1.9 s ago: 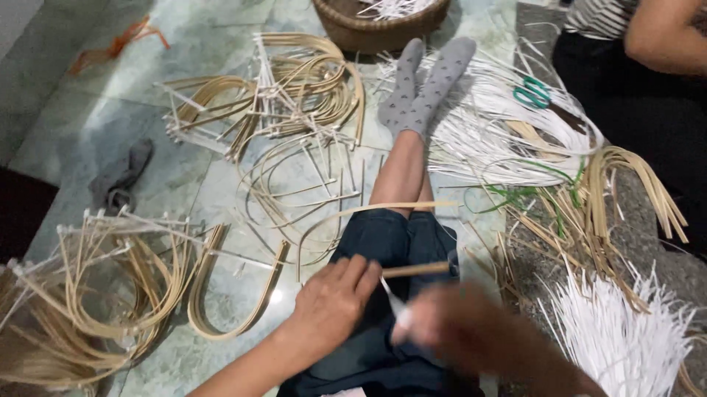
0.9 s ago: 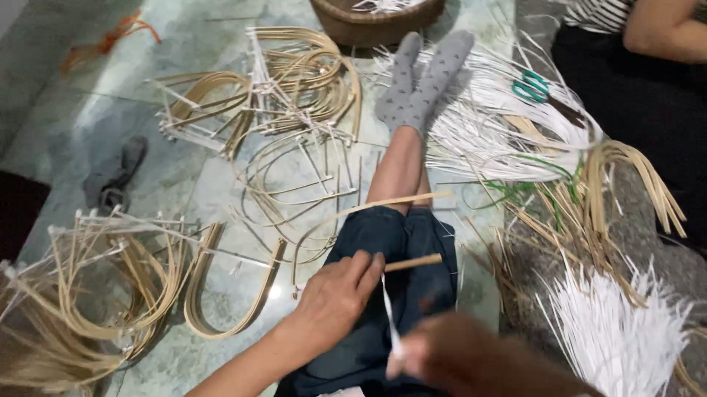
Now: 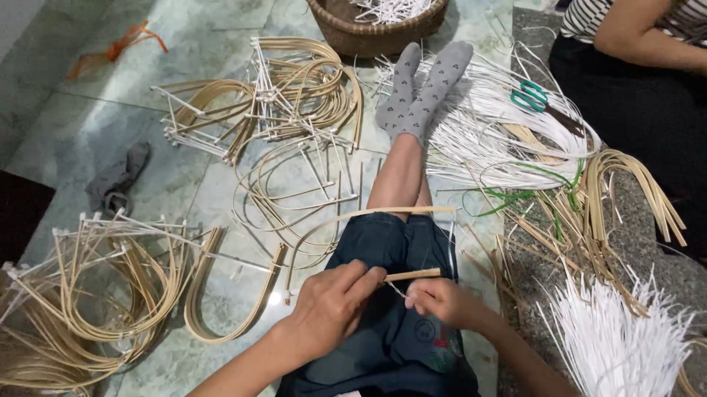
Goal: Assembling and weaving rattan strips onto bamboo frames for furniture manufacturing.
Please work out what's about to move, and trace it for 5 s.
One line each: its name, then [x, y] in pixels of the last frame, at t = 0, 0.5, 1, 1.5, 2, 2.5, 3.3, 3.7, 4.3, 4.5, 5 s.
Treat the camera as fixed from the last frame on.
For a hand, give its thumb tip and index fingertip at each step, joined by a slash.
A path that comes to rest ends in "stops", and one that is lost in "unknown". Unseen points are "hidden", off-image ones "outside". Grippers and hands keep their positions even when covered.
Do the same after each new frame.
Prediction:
white rattan strip: [398, 291] [393, 301] [399, 311] [401, 316] [399, 315] [401, 306] [407, 269] [401, 291] [396, 309] [416, 278] [423, 279]
left hand: [366, 296]/[382, 269] [370, 291]/[383, 262] [371, 293]/[385, 267] [375, 296]/[389, 270] [374, 297]/[387, 270] [373, 295]/[385, 266] [386, 299]/[397, 278] [385, 296]/[399, 273] [377, 297]/[392, 272] [390, 308]/[399, 287] [398, 313]/[406, 293]
right hand: [413, 289]/[410, 296] [414, 329]/[404, 325] [417, 335]/[415, 342] [423, 345]/[419, 356] [419, 340]/[420, 354] [421, 330]/[418, 343] [424, 264]/[421, 274] [404, 313]/[396, 308] [410, 328]/[409, 339] [437, 277]/[440, 291] [439, 279]/[435, 293]

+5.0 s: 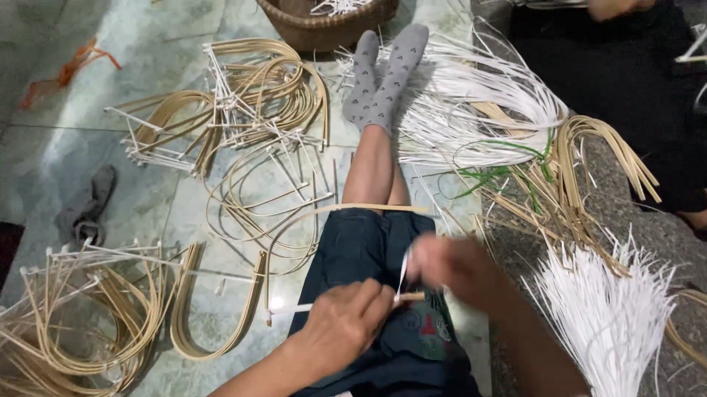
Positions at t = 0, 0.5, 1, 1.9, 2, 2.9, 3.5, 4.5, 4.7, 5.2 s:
curved bamboo frame with crossbar: [307, 214] [308, 217] [306, 217] [293, 209] [291, 208] [296, 217] [305, 229] [312, 235] [321, 229] [322, 230]
white rattan strip: [403, 271] [406, 267] [408, 267] [402, 310] [404, 307] [394, 290] [394, 302] [426, 318] [437, 306] [468, 282]
left hand: [381, 307]/[386, 287] [383, 308]/[389, 287] [383, 314]/[389, 292] [375, 307]/[378, 293] [376, 314]/[381, 302] [376, 316]/[381, 303] [386, 310]/[394, 306] [400, 298]/[411, 286] [419, 292]/[430, 282] [388, 196]/[385, 172]
right hand: [418, 270]/[417, 284] [425, 264]/[431, 278] [426, 259]/[428, 275] [420, 311]/[414, 315] [426, 308]/[422, 320] [414, 282]/[406, 289] [401, 311]/[407, 295] [417, 308]/[418, 301] [441, 301]/[434, 291] [470, 270]/[468, 265]

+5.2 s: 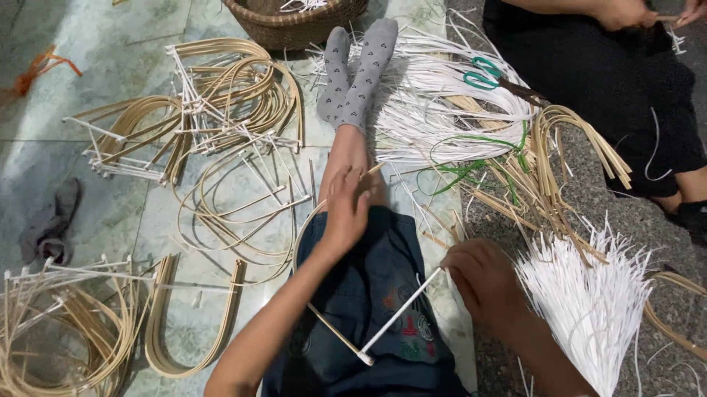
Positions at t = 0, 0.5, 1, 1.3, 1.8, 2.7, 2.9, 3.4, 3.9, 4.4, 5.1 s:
curved bamboo frame with crossbar: [300, 234] [276, 295] [256, 329] [255, 331] [254, 334] [252, 337] [298, 349] [237, 326] [227, 335] [227, 345] [225, 351]
white rattan strip: [449, 281] [425, 326] [410, 332] [414, 320] [418, 309] [417, 335] [424, 311] [409, 328] [391, 333] [401, 344] [397, 341]
left hand: [368, 196]/[363, 171] [373, 262]/[382, 258] [364, 307]/[377, 297] [383, 327]/[383, 309] [393, 341]/[378, 320] [374, 338]/[385, 326] outside/[400, 394] [349, 316]/[361, 299] [367, 330]/[362, 301] [370, 349]/[362, 324] [349, 346]/[364, 331]
right hand: [450, 268]/[448, 263] [409, 307]/[409, 298] [399, 308]/[394, 302] [395, 305]/[396, 302] [386, 303]/[391, 301] [390, 315]/[391, 310] [409, 299]/[407, 292] [387, 285]/[385, 284] [370, 286]/[372, 286] [371, 302]/[370, 301] [372, 307]/[371, 306]

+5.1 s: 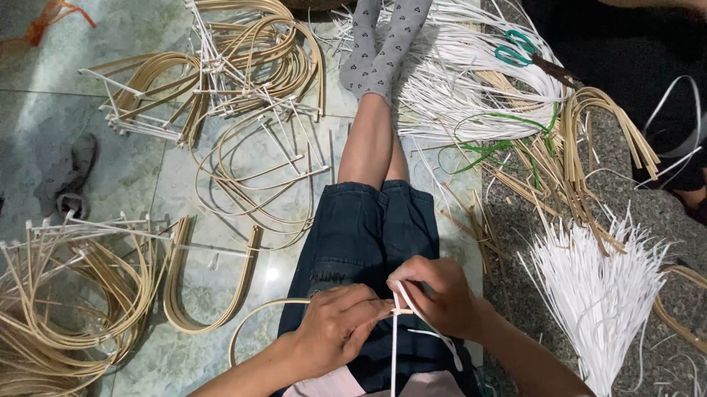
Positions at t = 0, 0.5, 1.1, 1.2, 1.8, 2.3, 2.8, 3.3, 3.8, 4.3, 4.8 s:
curved bamboo frame with crossbar: [249, 316] [252, 317] [256, 314] [255, 315] [247, 322] [279, 307] [289, 326] [264, 317] [262, 311] [285, 307] [281, 309]
white rattan strip: [422, 316] [425, 320] [416, 283] [414, 292] [392, 289] [405, 270] [392, 284] [394, 296] [402, 286] [411, 268] [391, 266]
left hand: [373, 319]/[390, 305] [381, 320]/[396, 304] [370, 319]/[397, 298] [370, 320]/[398, 299] [366, 329]/[388, 305] [369, 272]/[382, 264] [386, 289]/[399, 278] [369, 298]/[397, 278] [366, 294]/[389, 275] [370, 259]/[381, 248] [378, 269]/[391, 258]
right hand: [397, 281]/[397, 281] [405, 286]/[408, 292] [473, 274]/[469, 271] [423, 295]/[422, 282] [407, 286]/[402, 295] [408, 283]/[400, 270] [400, 285]/[398, 272] [402, 304]/[401, 296] [421, 291]/[427, 303] [443, 287]/[439, 263] [400, 272]/[396, 265]

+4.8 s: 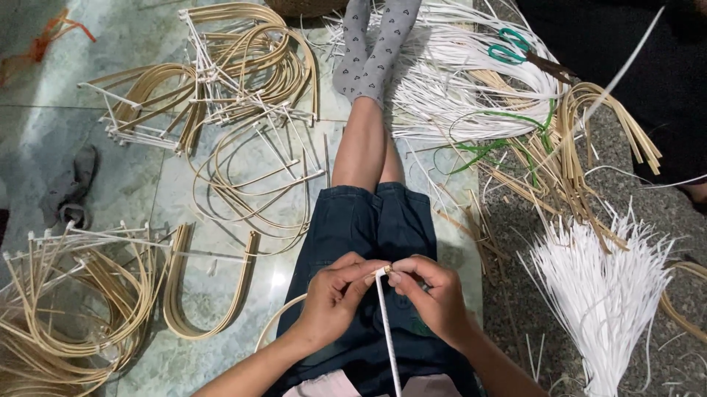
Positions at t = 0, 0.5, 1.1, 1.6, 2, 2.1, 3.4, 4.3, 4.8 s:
curved bamboo frame with crossbar: [276, 315] [263, 391] [267, 315] [270, 317] [272, 315] [272, 315] [378, 334] [370, 353] [243, 168]
white rattan strip: [387, 271] [439, 286] [404, 265] [407, 263] [387, 266] [389, 267] [373, 281] [332, 215] [329, 262]
left hand: [372, 275]/[385, 263] [347, 241]/[354, 232] [363, 256]/[372, 246] [369, 265]/[380, 256] [377, 272]/[387, 264] [378, 274]/[388, 265] [384, 300]/[399, 291] [383, 316]/[403, 313] [226, 210]/[238, 198]
right hand: [395, 277]/[391, 270] [571, 376]/[564, 370] [400, 261]/[405, 260] [400, 259]/[402, 255] [391, 272]/[395, 259] [391, 273]/[393, 256] [426, 296]/[426, 306] [352, 230]/[359, 222] [389, 283]/[389, 273]

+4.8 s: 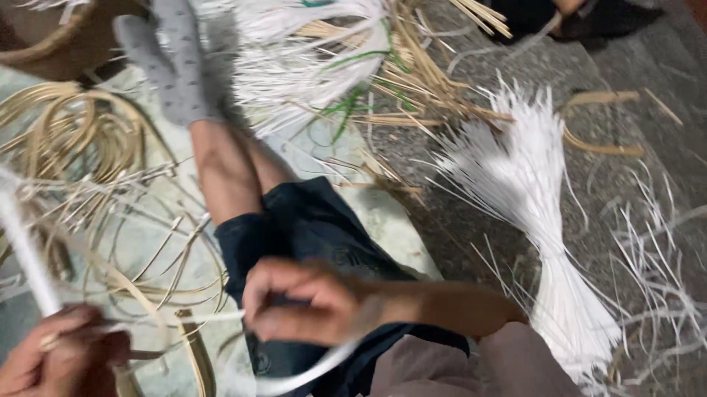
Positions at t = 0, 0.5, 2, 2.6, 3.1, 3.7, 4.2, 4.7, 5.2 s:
curved bamboo frame with crossbar: [99, 265] [147, 271] [190, 235] [81, 322] stops
white rattan strip: [226, 316] hidden [321, 239] [300, 238] stops
green-handled scissors: hidden hidden [327, 341] [455, 288] [432, 298] [437, 285] stops
curved bamboo strip: hidden hidden hidden hidden [204, 289] [260, 338] [228, 304] [211, 343] [179, 367]
short bamboo stick: hidden hidden hidden hidden hidden [417, 218] [380, 217] [331, 230] [266, 280]
left hand: [74, 341]/[89, 315] [168, 284]/[165, 273] [286, 315]/[279, 309] [214, 286]/[199, 275] [195, 322]/[189, 306] [234, 356]/[233, 345] [337, 256]/[329, 232] [307, 271]/[307, 254] [295, 314]/[288, 292]
right hand: [261, 328]/[258, 316] [421, 266]/[419, 260] [345, 348]/[345, 335] [466, 285]/[472, 274] [448, 291]/[449, 282] [438, 241]/[440, 234] [426, 227]/[421, 226] [377, 230]/[371, 232] [321, 279]/[313, 277]

